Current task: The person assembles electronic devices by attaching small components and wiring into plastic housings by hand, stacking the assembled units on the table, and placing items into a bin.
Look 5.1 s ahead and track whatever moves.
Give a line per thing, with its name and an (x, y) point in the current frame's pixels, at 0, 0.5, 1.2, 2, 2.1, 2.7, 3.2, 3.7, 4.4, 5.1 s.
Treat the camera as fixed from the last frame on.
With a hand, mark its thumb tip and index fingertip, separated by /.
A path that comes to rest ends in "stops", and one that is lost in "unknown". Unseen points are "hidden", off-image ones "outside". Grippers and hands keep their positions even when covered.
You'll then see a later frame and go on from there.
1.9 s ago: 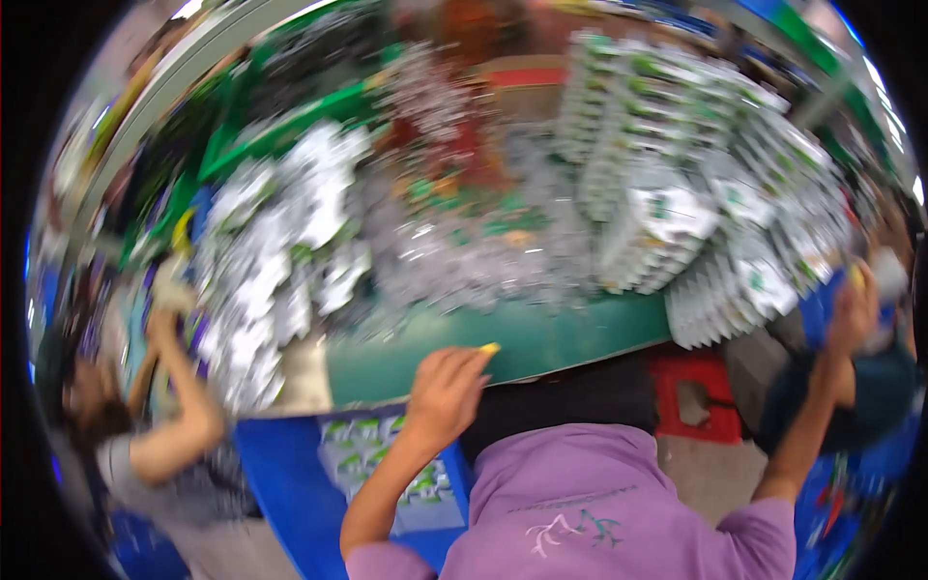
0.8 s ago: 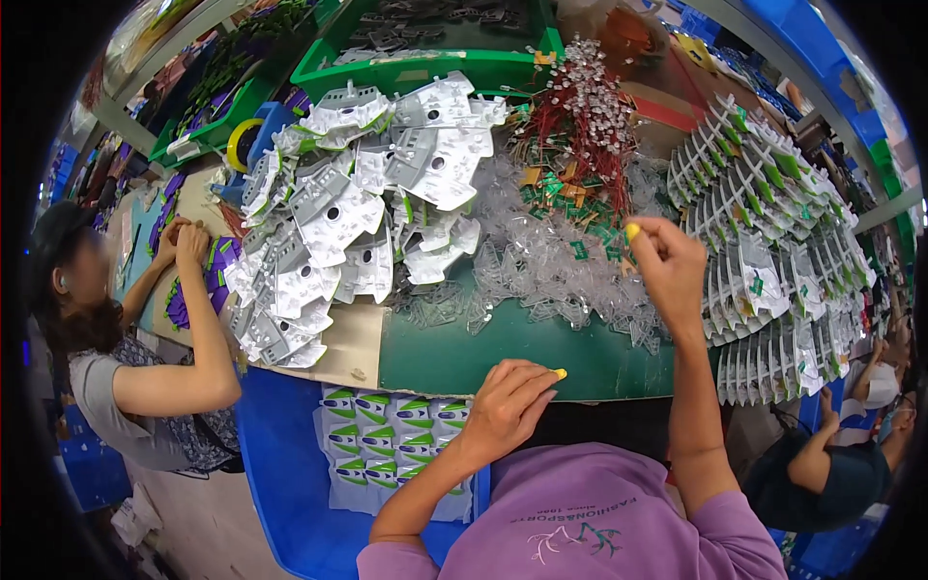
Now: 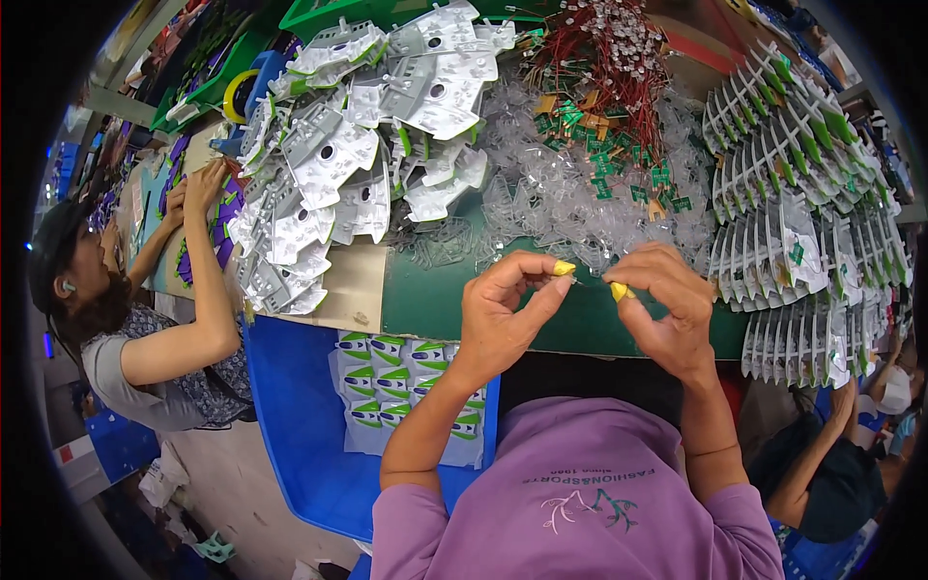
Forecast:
white and gray plastic housing: (436, 90) (436, 90) (436, 90) (529, 318) (533, 317) (545, 328) (552, 327) stops
small circuit board with red wires: (592, 280) (574, 288) (594, 265) hidden hidden hidden hidden hidden (635, 306) (558, 357)
clear plastic insert: hidden hidden hidden hidden hidden (481, 263) (461, 292) (548, 296) (553, 295) (542, 292)
left hand: (565, 287)/(565, 271) (561, 299)/(556, 281) (565, 256)/(573, 223) (524, 365)/(526, 357) (523, 362)/(527, 353) (470, 278)/(466, 256) (468, 318)/(459, 302) (525, 339)/(542, 315) (538, 327)/(535, 291) (542, 330)/(556, 288)
right hand: (624, 295)/(618, 280) (592, 297)/(588, 283) (598, 282)/(593, 273) (576, 319)/(574, 305) (550, 315)/(548, 304) (572, 336)/(557, 320) (581, 328)/(563, 315) (578, 330)/(563, 318) (581, 337)/(578, 318) (576, 364)/(565, 351)

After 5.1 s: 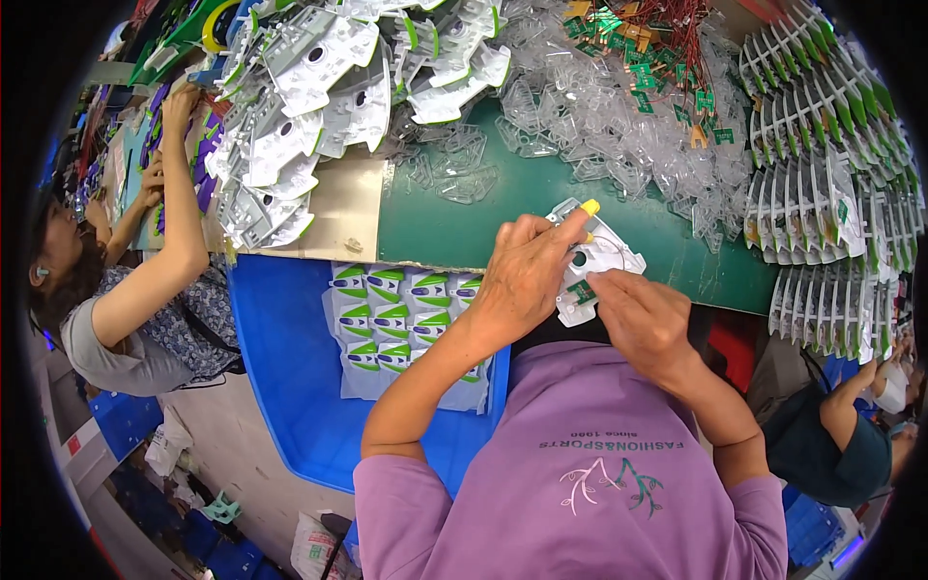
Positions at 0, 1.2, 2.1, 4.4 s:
white and gray plastic housing: (584, 261) (843, 205) (854, 203) hidden
small circuit board with red wires: (583, 291) (829, 216) (848, 209) hidden
small circuit board with red wires: hidden hidden (692, 129) (562, 210)
left hand: (566, 259)/(586, 209) (576, 262)/(591, 233) (584, 275)/(599, 250) (534, 232)/(536, 212)
right hand: (604, 300)/(595, 283) (873, 269)/(875, 251) (701, 85)/(702, 72) unknown

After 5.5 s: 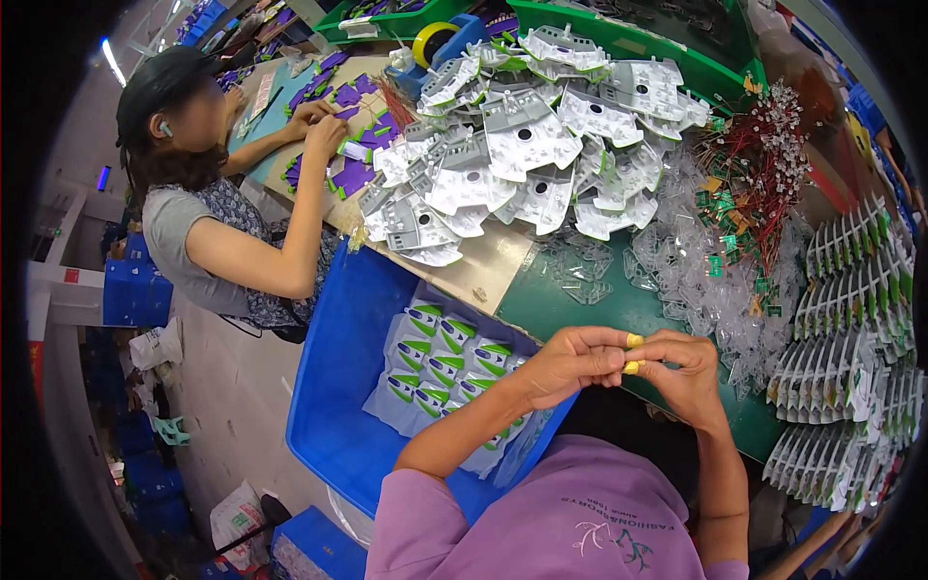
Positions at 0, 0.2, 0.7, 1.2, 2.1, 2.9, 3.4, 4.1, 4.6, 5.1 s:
white and gray plastic housing: (525, 135) (525, 135) (538, 154) (612, 358) (628, 375) (634, 377) (638, 376) (636, 378) (654, 380) (782, 459)
small circuit board with red wires: (628, 357) (653, 334) hidden hidden hidden hidden hidden (642, 434) (629, 393) (745, 464)
clear plastic insert: hidden hidden hidden (585, 287) (578, 307) (641, 345) (647, 348) (640, 341) hidden hidden
left hand: (619, 355)/(631, 340) (624, 303)/(620, 267) (543, 182)/(549, 170) (604, 401)/(610, 382) (578, 325)/(583, 316) (611, 375)/(630, 359) (619, 369)/(643, 335) (612, 371)/(657, 339) (621, 365)/(662, 334) outside/(762, 557)
right hand: (638, 362)/(634, 353) (656, 357)/(657, 347) (686, 352)/(686, 346) (635, 370)/(636, 357) (652, 388)/(645, 366) (653, 376)/(653, 368) (656, 393)/(657, 373) (665, 408)/(660, 394) (661, 418)/(671, 400) (773, 496)/(792, 484)

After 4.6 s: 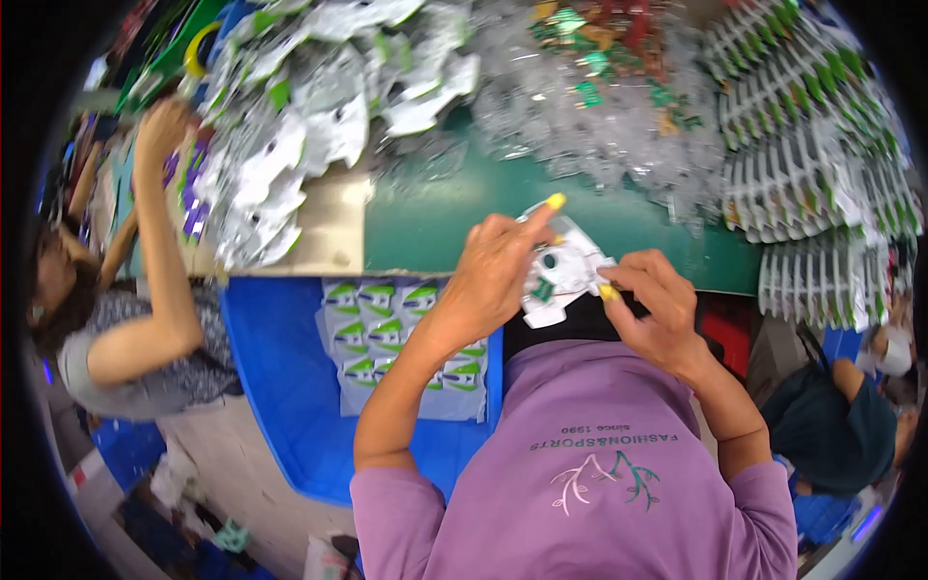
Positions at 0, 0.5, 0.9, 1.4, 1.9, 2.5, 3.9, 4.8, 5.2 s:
white and gray plastic housing: (557, 265) (771, 293) (844, 276) (874, 269) (874, 269) (874, 269) hidden hidden hidden
white and gray plastic housing: hidden hidden hidden hidden hidden hidden hidden (485, 215) (520, 246)
small circuit board with red wires: (541, 290) (724, 312) (834, 274) hidden hidden hidden hidden hidden hidden
small circuit board with red wires: hidden hidden hidden hidden (628, 74) (632, 128) (577, 220) hidden hidden
left hand: (518, 263)/(543, 207) (722, 534)/(796, 447) (807, 566)/(823, 503) outside/(864, 473) (674, 459)/(758, 380) (610, 282)/(635, 259) (571, 223)/(578, 201) (481, 257)/(487, 243) (521, 291)/(520, 270)
right hand: (595, 299)/(595, 275) (775, 332)/(792, 311) (855, 315)/(859, 304) (717, 248)/(728, 224) (636, 103)/(635, 93) (652, 128)/(647, 124) (592, 229)/(582, 221) (632, 227)/(628, 213) (542, 249)/(538, 237)

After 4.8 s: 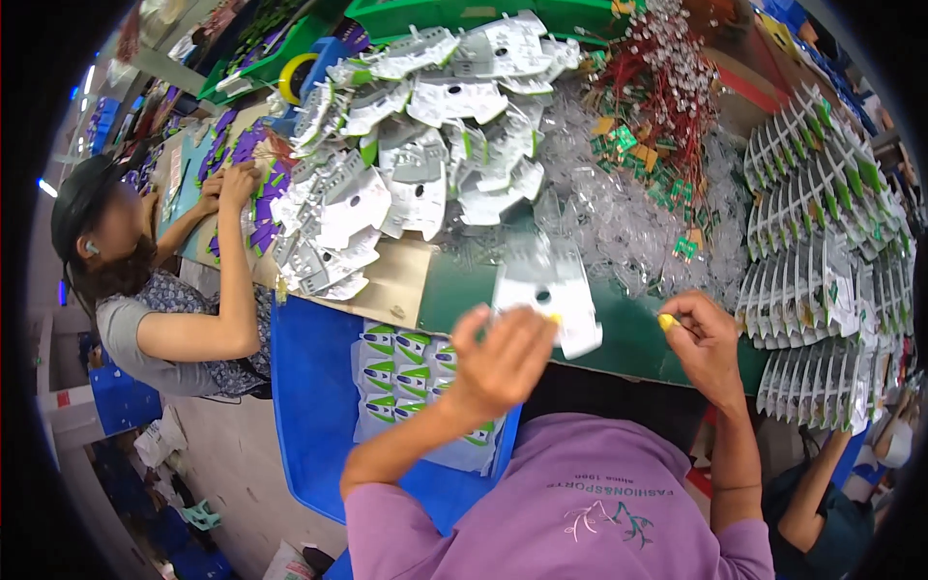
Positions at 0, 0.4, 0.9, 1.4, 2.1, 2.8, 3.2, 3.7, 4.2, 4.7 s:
white and gray plastic housing: (545, 297) (567, 326) (564, 330) (585, 342) (588, 346) (593, 344) (592, 345) (596, 348) (850, 389) (866, 392)
small circuit board with red wires: hidden hidden hidden hidden (665, 323) hidden hidden hidden hidden (836, 382)
clear plastic insert: hidden hidden hidden (520, 287) (590, 310) (594, 306) hidden hidden hidden hidden
left hand: (534, 331)/(542, 322) (559, 364)/(563, 347) (486, 254)/(499, 227) (503, 305)/(509, 294) (561, 348)/(581, 327) (574, 336)/(596, 295) (570, 342)/(606, 298) (562, 332)/(592, 297) (682, 473)/(702, 460) outside/(762, 561)
right hand: (664, 328)/(664, 315) (585, 332)/(585, 322) (595, 339)/(585, 323) (614, 348)/(603, 330) (614, 347)/(604, 333) (628, 356)/(623, 338) (613, 377)/(607, 366) (633, 367)/(636, 347) (863, 426)/(869, 410) (878, 332)/(878, 323)

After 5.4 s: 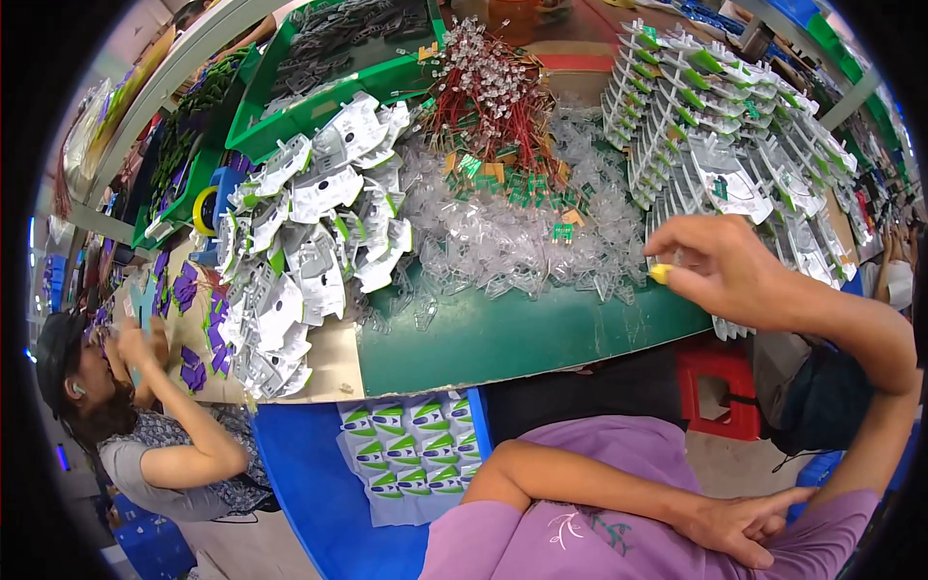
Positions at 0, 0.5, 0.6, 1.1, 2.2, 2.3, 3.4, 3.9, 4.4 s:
white and gray plastic housing: hidden hidden hidden hidden hidden hidden (489, 347) (490, 354) (520, 355)
small circuit board with red wires: hidden (528, 188) (519, 200) (545, 279) (528, 313) (529, 314) hidden hidden (572, 311)
clear plastic insert: hidden hidden hidden hidden hidden hidden (422, 308) (427, 309) (432, 352)
left hand: (753, 567)/(811, 480) (656, 483)/(683, 441) (633, 460)/(654, 427) (508, 290)/(506, 266) (525, 324)/(525, 301) (520, 320)/(525, 296) (505, 384)/(494, 364) (437, 328)/(429, 311) (427, 346)/(426, 335)
right hand: (672, 266)/(660, 240) (529, 213)/(530, 213) (529, 230)/(524, 236) (574, 294)/(562, 301) (539, 322)/(532, 316) (534, 322)/(527, 315) (533, 341)/(525, 333) (519, 351)/(500, 342) (548, 349)/(527, 338)

